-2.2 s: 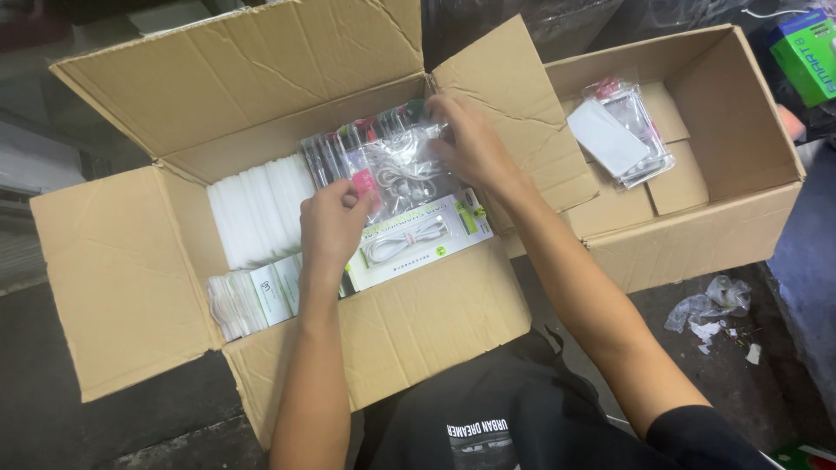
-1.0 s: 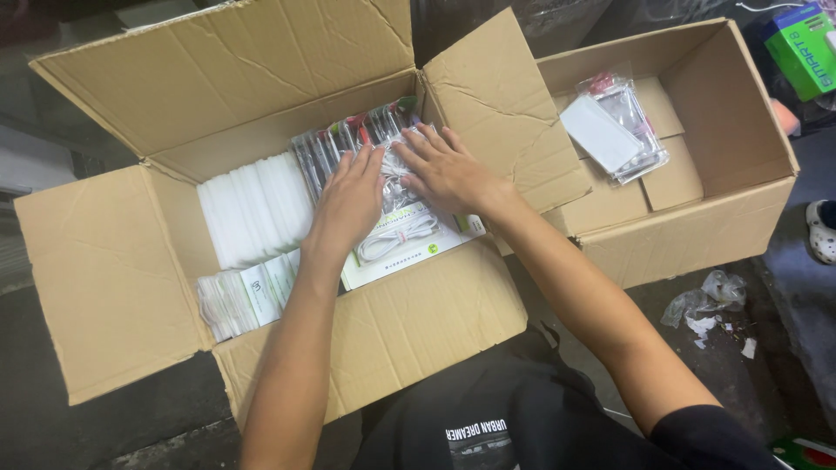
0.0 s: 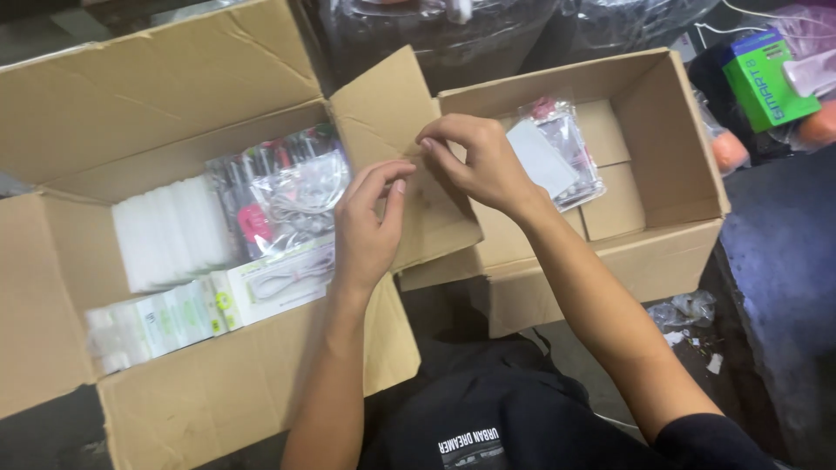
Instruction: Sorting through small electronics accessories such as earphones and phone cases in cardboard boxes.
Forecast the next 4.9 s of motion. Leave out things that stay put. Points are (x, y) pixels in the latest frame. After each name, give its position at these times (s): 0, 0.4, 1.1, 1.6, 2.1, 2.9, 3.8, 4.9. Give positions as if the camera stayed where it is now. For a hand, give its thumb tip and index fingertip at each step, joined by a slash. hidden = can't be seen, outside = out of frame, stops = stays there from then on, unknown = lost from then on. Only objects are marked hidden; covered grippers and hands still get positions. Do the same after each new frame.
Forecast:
clear phone case with white backing: (543, 159) (543, 159) (522, 167) (493, 183) (517, 149) (311, 227) (227, 199) (236, 100)
bunch of bagged dark phone cases with red tags: (572, 154) (572, 154) (555, 157) (528, 175) (569, 150) (314, 227) (197, 204) (208, 100)
empty clear printed bag with pink tag: (562, 146) (562, 146) (546, 151) (517, 167) (551, 138) (307, 207) (221, 184) (241, 89)
left hand: (399, 180)/(408, 166) (480, 188)/(489, 171) (538, 215)/(535, 202) (501, 215)/(477, 202) (537, 179)/(501, 158) (320, 248)/(272, 206) (236, 234)/(205, 195) (241, 133)/(208, 97)
right hand: (428, 146)/(425, 140) (510, 136)/(512, 130) (547, 177)/(569, 151) (519, 190)/(530, 176) (548, 169)/(532, 155) (343, 200)/(338, 167) (238, 201)/(251, 147) (267, 121)/(259, 59)

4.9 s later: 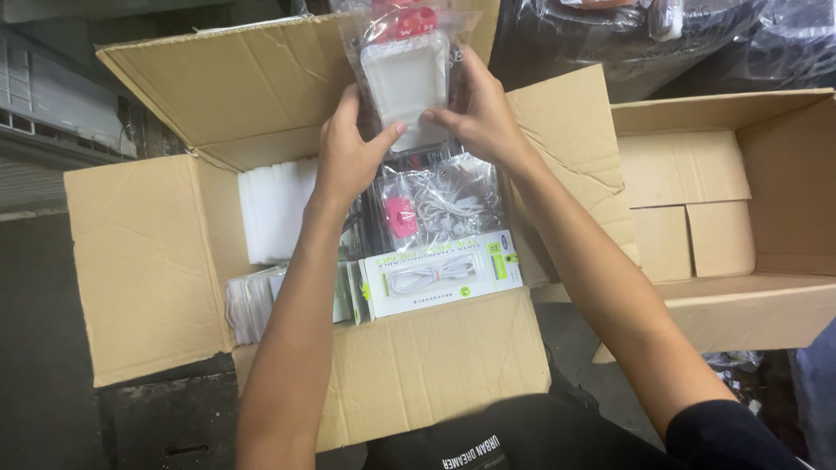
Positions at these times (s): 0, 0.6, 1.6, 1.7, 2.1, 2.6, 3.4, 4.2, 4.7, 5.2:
clear phone case with white backing: (408, 91) (413, 115) (413, 110) (417, 108) (420, 107) (433, 96) (422, 86) (310, 182) (283, 192) (285, 209)
bunch of bagged dark phone cases with red tags: (440, 94) (425, 106) (398, 108) (402, 106) (395, 104) (382, 125) stops
empty clear printed bag with pink tag: (410, 81) (412, 100) (410, 99) (413, 96) (415, 95) (417, 91) (395, 80) (304, 168) (280, 181) (280, 200)
left hand: (401, 124)/(376, 85) (399, 145)/(384, 124) (360, 188)/(351, 182) (363, 177)/(358, 175) (374, 168)/(371, 159) (386, 143)/(374, 127) (361, 119)/(359, 109) (297, 211)/(293, 170) (273, 238)/(261, 196) (263, 249)/(259, 213)
right hand: (424, 116)/(435, 53) (433, 134)/(448, 104) (435, 133)/(459, 113) (436, 132)/(457, 107) (449, 120)/(465, 108) (456, 110)/(467, 100) (447, 107)/(459, 82) (341, 227)/(335, 200) (299, 225)/(304, 213) (299, 239)/(302, 213)

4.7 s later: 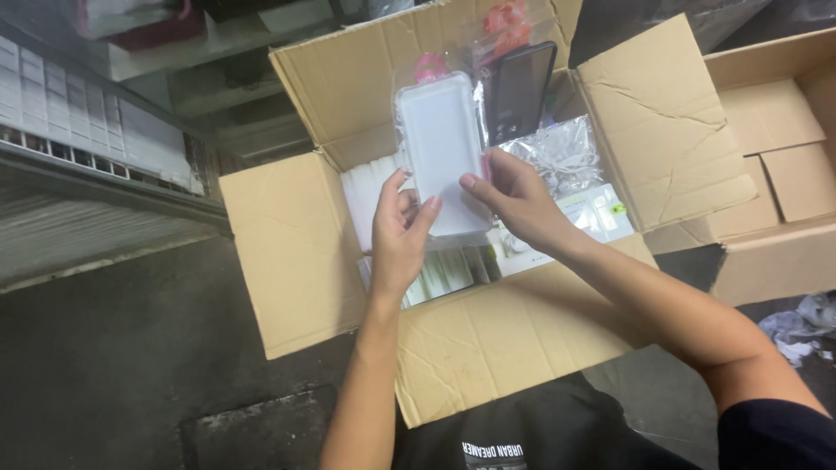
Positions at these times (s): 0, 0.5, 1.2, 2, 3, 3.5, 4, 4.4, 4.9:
clear phone case with white backing: (443, 157) (438, 176) (463, 154) (469, 156) (473, 156) (477, 144) (507, 114) (503, 119) (496, 130)
empty clear printed bag with pink tag: (440, 146) (433, 169) (458, 147) (466, 148) (469, 147) (473, 135) (500, 108) (496, 113) (491, 123)
left hand: (436, 202)/(415, 167) (422, 215)/(409, 185) (412, 221)/(414, 211) (418, 222)/(412, 216) (417, 212)/(413, 220) (424, 217)/(412, 211) (423, 212)/(411, 224) (424, 212)/(405, 214) (415, 209)/(406, 219)
right hand: (466, 183)/(462, 175) (457, 201)/(448, 181) (483, 179)/(493, 173) (489, 181)/(486, 168) (493, 181)/(488, 163) (499, 169)/(496, 153) (523, 142)/(521, 128) (519, 146)/(516, 132) (515, 153)/(513, 145)

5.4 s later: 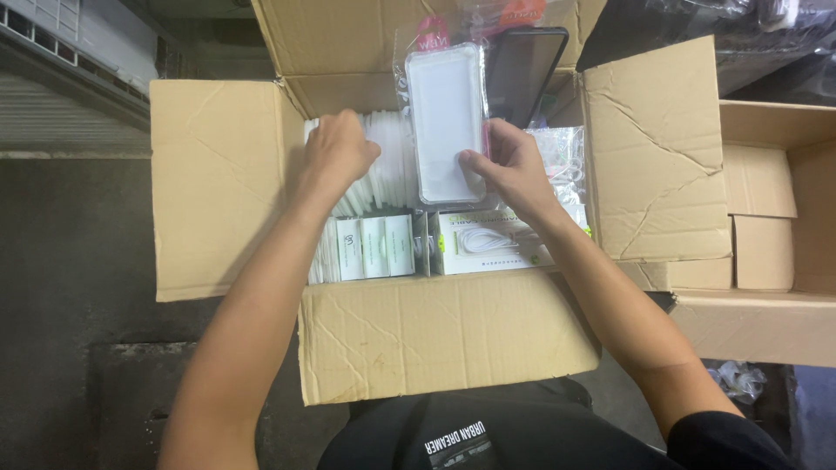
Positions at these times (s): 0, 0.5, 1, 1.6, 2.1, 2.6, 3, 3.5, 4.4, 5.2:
clear phone case with white backing: (447, 125) (448, 124) (447, 127) (443, 129) (423, 135) (435, 123) (436, 127) (449, 131) (449, 129) (420, 124)
empty clear printed bag with pink tag: (443, 116) (444, 115) (443, 118) (439, 118) (420, 124) (436, 112) (437, 116) (447, 121) (449, 114) (476, 107)
white foam sheet: hidden hidden (355, 139) (354, 139) (327, 135) (331, 132) (347, 142) (376, 126) (449, 131) (420, 124)
left hand: (370, 148)/(353, 140) (371, 168)/(353, 172) (362, 152)/(346, 137) (357, 177)/(335, 131) (368, 152)/(361, 105) (316, 144)/(284, 139) (337, 185)/(322, 167) (373, 185)/(359, 156) (433, 198)/(415, 166) (412, 173)/(405, 155)
right hand: (462, 155)/(465, 146) (464, 153)/(465, 145) (460, 155)/(463, 146) (458, 156)/(462, 150) (444, 160)/(449, 149) (456, 145)/(456, 136) (460, 145)/(458, 135) (476, 143)/(469, 138) (471, 161)/(469, 138) (490, 143)/(472, 135)

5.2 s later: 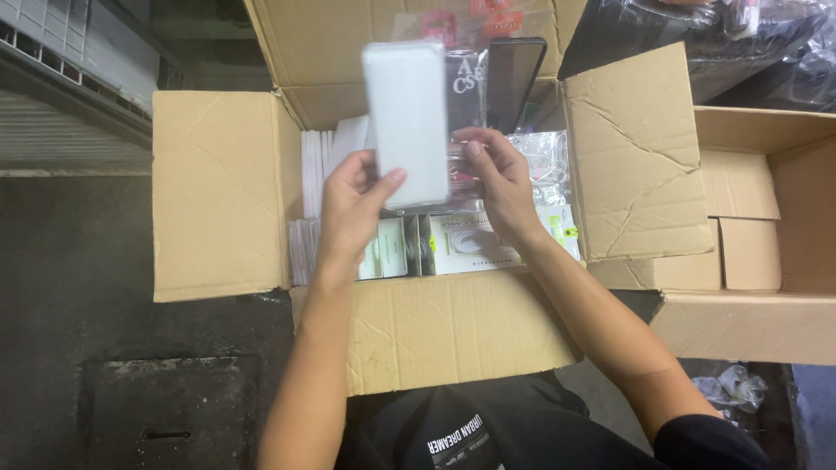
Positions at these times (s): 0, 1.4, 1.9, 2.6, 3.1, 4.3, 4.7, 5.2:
clear phone case with white backing: (408, 125) (394, 151) stops
empty clear printed bag with pink tag: (460, 111) (476, 104) (501, 116) (522, 145) (516, 129) (433, 150) (432, 165) (431, 168)
white foam sheet: (408, 125) (394, 151) stops
left hand: (401, 173)/(395, 157) (409, 186)/(390, 162) (417, 177)/(386, 156) (428, 186)/(417, 167) (419, 185)/(414, 179) (367, 180)/(368, 174) (375, 193)/(376, 186) (352, 181)/(358, 179)
right hand: (475, 144)/(458, 137) (494, 143)/(493, 137) (457, 176)/(455, 172) (460, 181)/(466, 176) (458, 179)/(463, 177) (429, 214)/(447, 144) (444, 196)/(435, 102) (454, 202)/(444, 108)

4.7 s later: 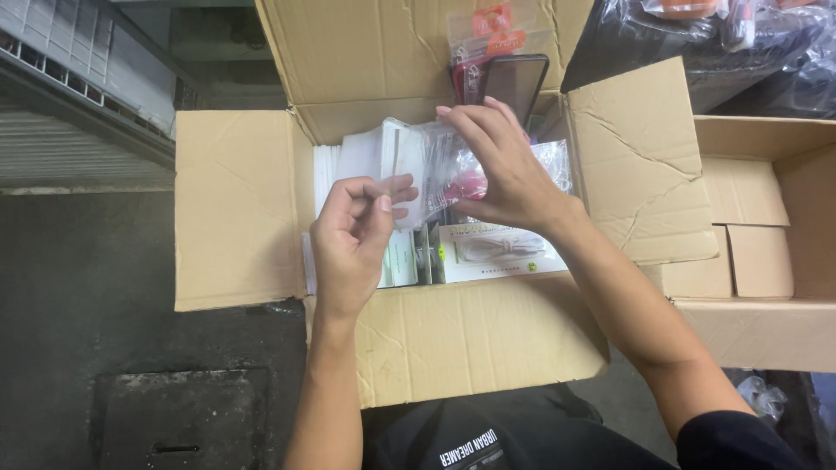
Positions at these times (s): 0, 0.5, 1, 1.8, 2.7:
empty clear printed bag with pink tag: (441, 170) (440, 173) (454, 168) (468, 175) (472, 173)
left hand: (387, 198)/(388, 191) (364, 187)/(370, 185) (376, 190)/(352, 175) (439, 219)/(427, 187) (416, 212)/(409, 186)
right hand: (452, 201)/(443, 110) (463, 206)/(452, 115) (481, 196)/(470, 124) (494, 204)/(471, 132) (494, 193)/(471, 122)

